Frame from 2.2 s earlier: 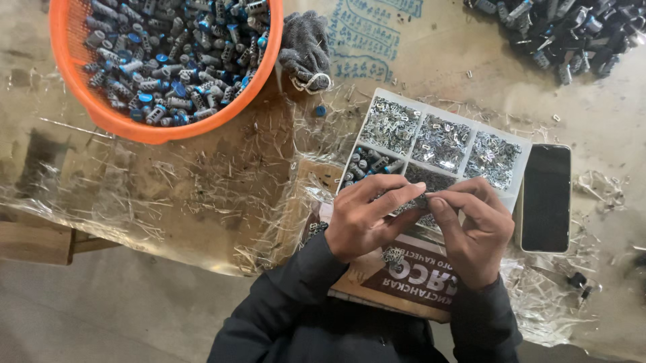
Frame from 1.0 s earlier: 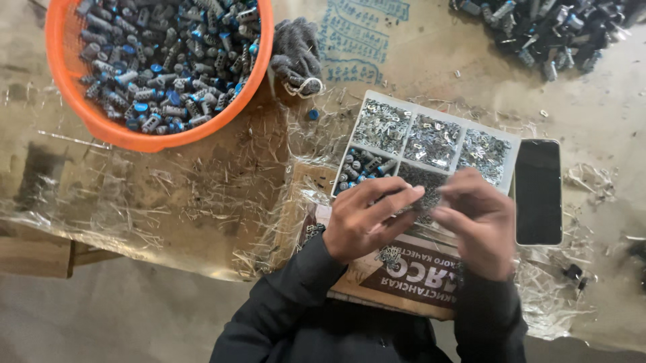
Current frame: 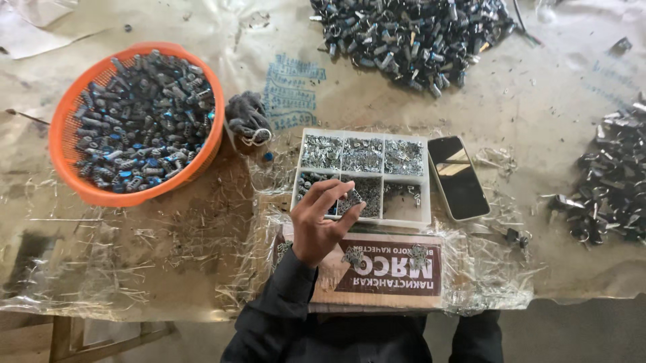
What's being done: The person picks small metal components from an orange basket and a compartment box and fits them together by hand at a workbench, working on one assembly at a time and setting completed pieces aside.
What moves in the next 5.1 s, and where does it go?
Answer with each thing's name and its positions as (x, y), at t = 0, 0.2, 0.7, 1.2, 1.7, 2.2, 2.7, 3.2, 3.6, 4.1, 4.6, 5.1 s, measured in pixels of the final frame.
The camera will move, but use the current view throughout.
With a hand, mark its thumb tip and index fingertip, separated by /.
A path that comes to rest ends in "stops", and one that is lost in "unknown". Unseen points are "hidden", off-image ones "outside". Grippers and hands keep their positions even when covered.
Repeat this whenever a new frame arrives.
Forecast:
grey lock cylinder with blue cap: (354, 197) (353, 195) (354, 196) (352, 192) (363, 185) (363, 191) stops
left hand: (359, 205)/(350, 184) (359, 203)/(349, 184) (360, 203)/(351, 182) (360, 201)/(350, 180) (360, 197)/(353, 178) (360, 198)/(358, 176) (364, 206)/(363, 181) (364, 204)/(362, 181) (361, 201)/(359, 180) (357, 202)/(352, 178) (361, 204)/(355, 182) (360, 204)/(357, 183)
right hand: (440, 265)/(452, 252) (437, 265)/(451, 252) (453, 295)/(468, 273) (400, 223)/(401, 204) (379, 180)/(379, 174) (370, 192)/(369, 181) (370, 196)/(371, 187) (375, 195)/(372, 189) (373, 189)/(371, 179) (372, 188)/(372, 180) (374, 189)/(372, 188) (378, 193)/(382, 185)

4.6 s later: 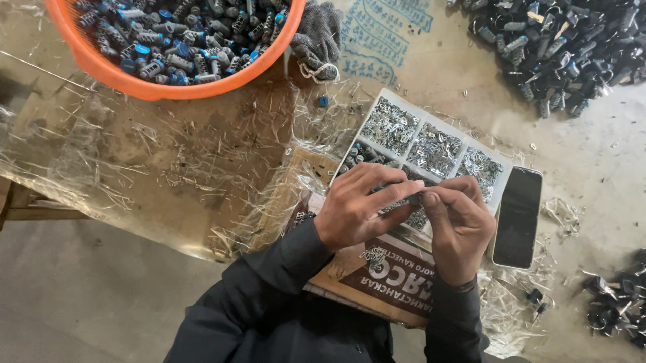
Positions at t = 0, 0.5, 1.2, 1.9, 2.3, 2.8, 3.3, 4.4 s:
grey lock cylinder with blue cap: (417, 197) (420, 198) (401, 252) (255, 255) (309, 281) (384, 320) (393, 321) (391, 315)
left hand: (409, 207)/(419, 184) (407, 206)/(421, 186) (399, 261)/(412, 239) (274, 267)/(240, 242) (315, 292)/(304, 266) (379, 332)/(391, 308) (387, 334)/(407, 310) (382, 327)/(399, 303)
right hand: (428, 195)/(425, 192) (429, 200)/(438, 194) (405, 262)/(409, 236) (303, 281)/(320, 241) (343, 315)/(336, 296) (422, 320)/(428, 315) (396, 319)/(410, 319) (376, 336)/(390, 313)

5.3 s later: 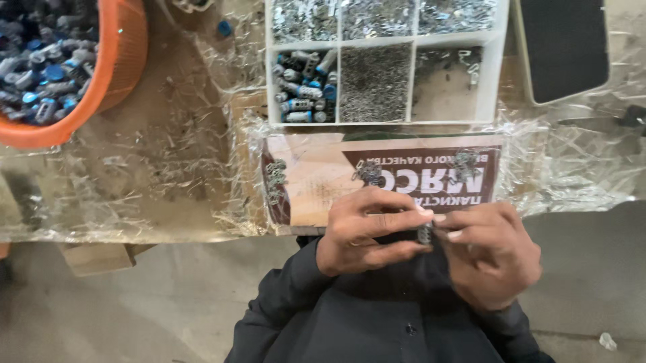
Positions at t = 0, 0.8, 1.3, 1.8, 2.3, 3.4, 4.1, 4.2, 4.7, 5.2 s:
grey lock cylinder with blue cap: (425, 231) (308, 187) (251, 201) (286, 194) (357, 221) (408, 229) (354, 209) (358, 211) (356, 215) (398, 224)
left hand: (419, 246)/(425, 215) (314, 196)/(291, 176) (271, 207)/(233, 192) (295, 206)/(265, 187) (363, 236)/(349, 206) (405, 243)/(407, 217) (361, 224)/(344, 194) (365, 223)/(349, 195) (365, 229)/(350, 201) (397, 239)/(391, 212)
right hand: (438, 224)/(455, 231) (361, 229)/(360, 216) (309, 223)/(305, 176) (326, 230)/(318, 193) (395, 244)/(391, 239) (417, 236)/(426, 225) (387, 230)/(391, 195) (389, 231)/(394, 203) (398, 240)/(386, 220) (436, 225)/(443, 228)

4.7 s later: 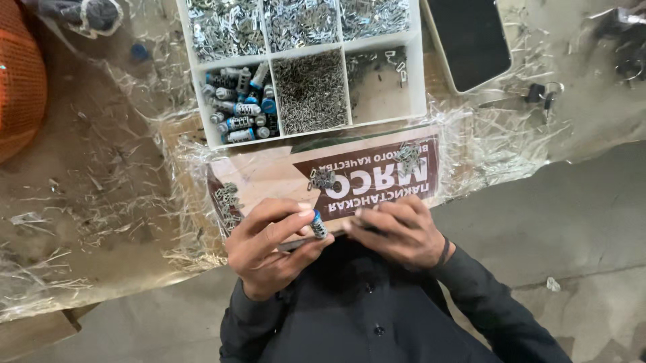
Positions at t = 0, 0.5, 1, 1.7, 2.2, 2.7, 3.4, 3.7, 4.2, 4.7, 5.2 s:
grey lock cylinder with blue cap: (318, 225) (361, 226) (358, 222) (356, 224) (372, 226) (349, 224) (271, 235) (343, 234) (373, 225) (378, 233) (370, 227)
left hand: (330, 236)/(310, 212) (362, 240)/(351, 215) (358, 237)/(347, 209) (359, 238)/(346, 210) (369, 236)/(362, 212) (343, 246)/(324, 220) (287, 242)/(254, 227) (353, 245)/(335, 222) (372, 241)/(362, 215) (372, 245)/(375, 226) (376, 238)/(367, 213)
right hand: (364, 239)/(349, 222) (396, 218)/(403, 219) (377, 226)/(388, 220) (394, 200)/(400, 197) (383, 224)/(384, 216) (367, 224)/(367, 205) (340, 253)/(329, 253) (386, 196)/(380, 188) (380, 222)/(392, 216) (392, 244)/(393, 228) (384, 225)/(406, 182)

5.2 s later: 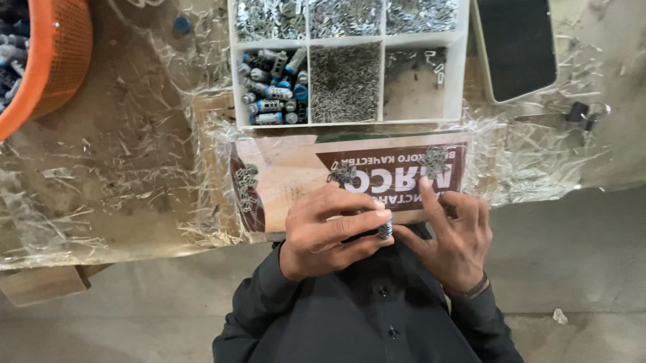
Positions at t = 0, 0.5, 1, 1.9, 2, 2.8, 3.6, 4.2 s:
grey lock cylinder with blue cap: (385, 227) (394, 229) (394, 229) (388, 210) (389, 209) (402, 211) hidden hidden
key with black head: (578, 112) (578, 112) (578, 112) (578, 112) (578, 112) (423, 214) hidden hidden
left hand: (389, 238)/(384, 212) (392, 241)/(390, 216) (389, 245)/(390, 217) (380, 218)/(388, 201) (383, 217)/(387, 200) (393, 221)/(401, 205) (320, 182)/(305, 161) (316, 184)/(302, 163)
right hand: (397, 228)/(425, 187) (427, 225)/(438, 226) (405, 224)/(417, 227) (554, 137)/(588, 119) (561, 132)/(594, 116) (411, 211)/(416, 190) (499, 107)/(489, 57) (620, 68)/(642, 61)

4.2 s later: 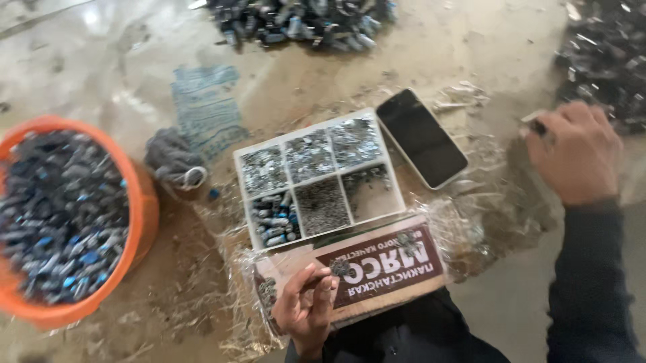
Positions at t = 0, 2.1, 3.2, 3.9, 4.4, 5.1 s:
key with black head: (535, 126) (520, 186) (492, 184) stops
grey lock cylinder with blue cap: hidden hidden (354, 240) (344, 223) (322, 192) (323, 195)
left hand: (327, 281)/(311, 266) (298, 234)/(292, 200) (347, 268)/(350, 254) (342, 240)/(335, 219) (322, 210)/(310, 181) (327, 210)/(309, 186)
right hand: (531, 135)/(542, 128) (510, 179)/(510, 173) (363, 243)/(356, 221) (356, 221)/(347, 202) (330, 186)/(331, 179) (337, 195)/(332, 188)

